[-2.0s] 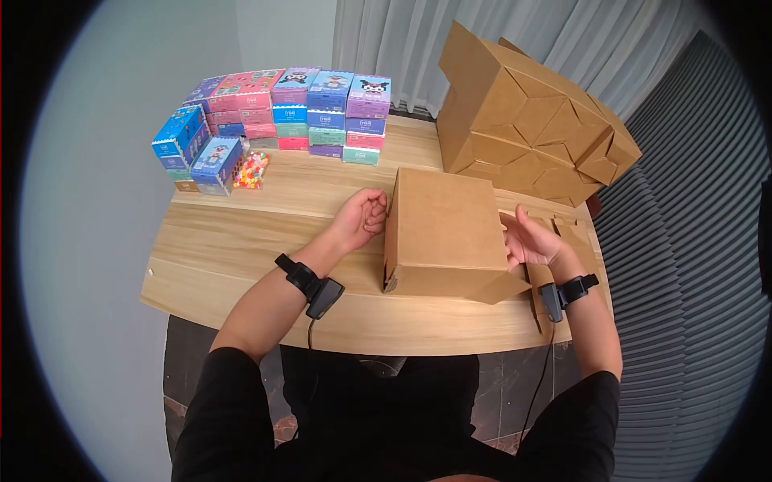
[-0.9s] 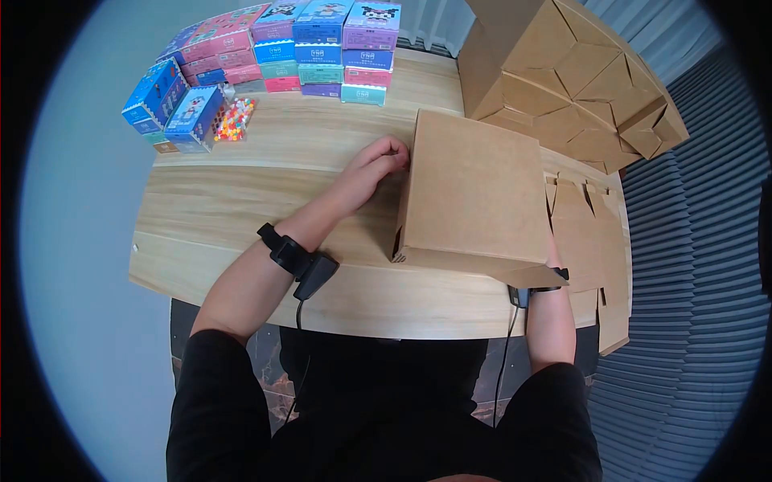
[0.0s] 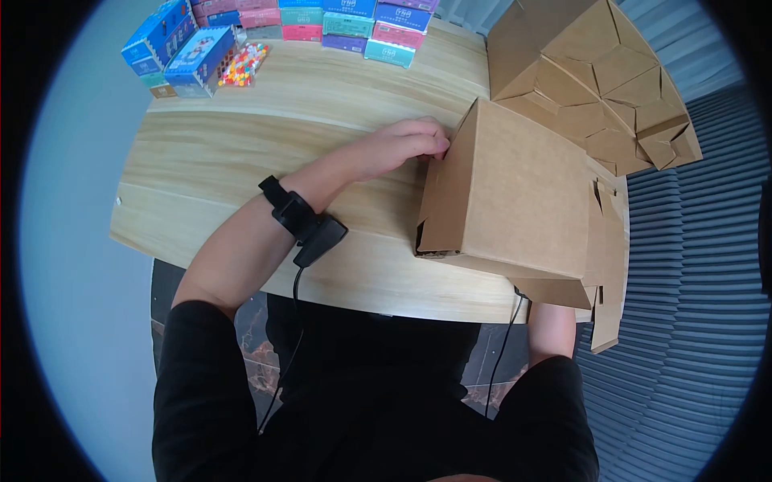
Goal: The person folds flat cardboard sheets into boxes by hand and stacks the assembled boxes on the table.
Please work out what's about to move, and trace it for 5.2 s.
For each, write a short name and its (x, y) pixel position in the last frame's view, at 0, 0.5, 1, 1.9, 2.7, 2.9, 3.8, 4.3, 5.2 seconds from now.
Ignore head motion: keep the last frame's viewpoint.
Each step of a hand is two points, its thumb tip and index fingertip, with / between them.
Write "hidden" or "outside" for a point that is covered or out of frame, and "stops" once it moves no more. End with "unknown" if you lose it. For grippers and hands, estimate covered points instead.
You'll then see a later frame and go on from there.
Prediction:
brown cardboard box: (513, 195) (504, 196) (514, 195) (505, 201) (485, 181) (499, 189) (491, 229) (471, 184) (445, 182)
left hand: (442, 139)/(440, 156) (446, 144)/(438, 158) (433, 148)/(444, 131) (429, 130)/(447, 123) (419, 83)/(443, 101) unknown

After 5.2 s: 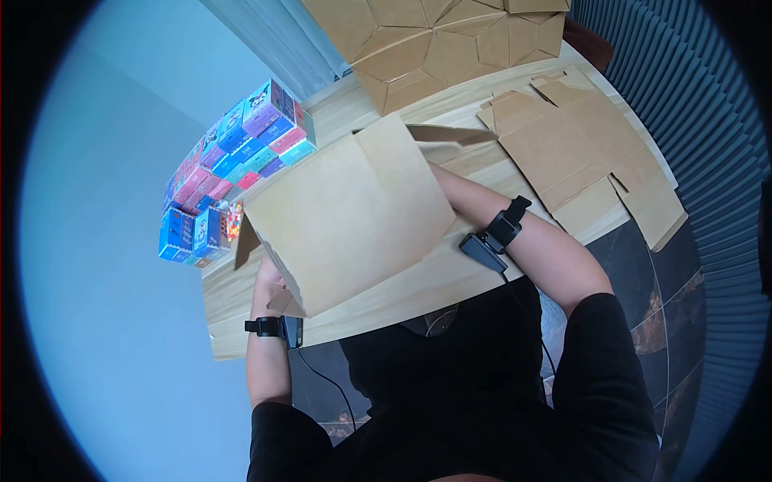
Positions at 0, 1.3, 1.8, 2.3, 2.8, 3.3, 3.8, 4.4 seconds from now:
brown cardboard box: (347, 214) (384, 231) (319, 279) (334, 357) (468, 283) (601, 64) (586, 146) (578, 145)
left hand: (281, 242)/(299, 234) (288, 283)/(289, 257) (228, 330)/(229, 295) (228, 383)/(233, 327) (302, 218)/(316, 217) (308, 202)/(313, 202) (308, 201)/(314, 206) (307, 204)/(310, 209)
right hand: (372, 190)/(355, 160) (415, 122)/(390, 135) (431, 83)/(376, 116) (336, 362)/(306, 296) (589, 288)/(593, 271) (672, 42)/(661, 57) (632, 102)/(640, 110) (584, 86)/(585, 78)

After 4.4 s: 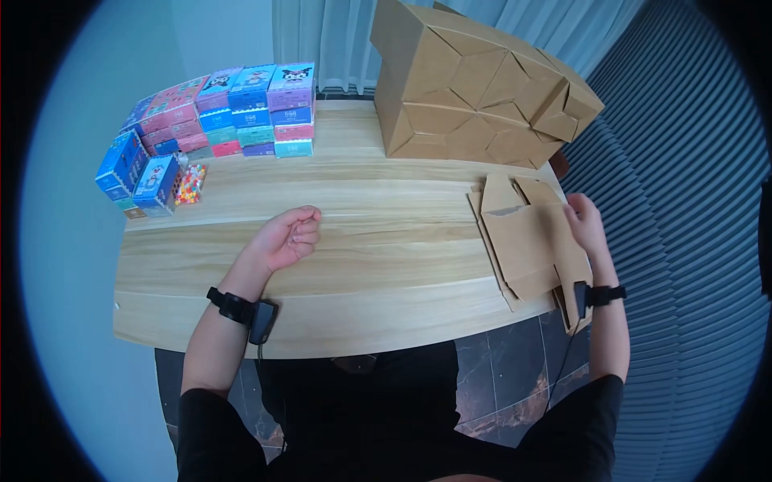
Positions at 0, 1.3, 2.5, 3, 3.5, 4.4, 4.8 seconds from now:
brown cardboard box: (440, 58) (440, 58) (438, 59) (442, 55) (430, 130) (371, 243) (362, 245)
left hand: (311, 210)/(314, 217) (398, 81)/(399, 92) (440, 7)/(421, 8) outside/(422, 1) (401, 9)/(379, 37) (313, 212)/(315, 205) (287, 198)/(296, 171)
right hand: (565, 208)/(567, 202) (433, 193)/(438, 207) (429, 194)/(433, 206) (429, 194)/(430, 205) (428, 194)/(413, 195) (445, 215)/(406, 180) (438, 226)/(406, 178)

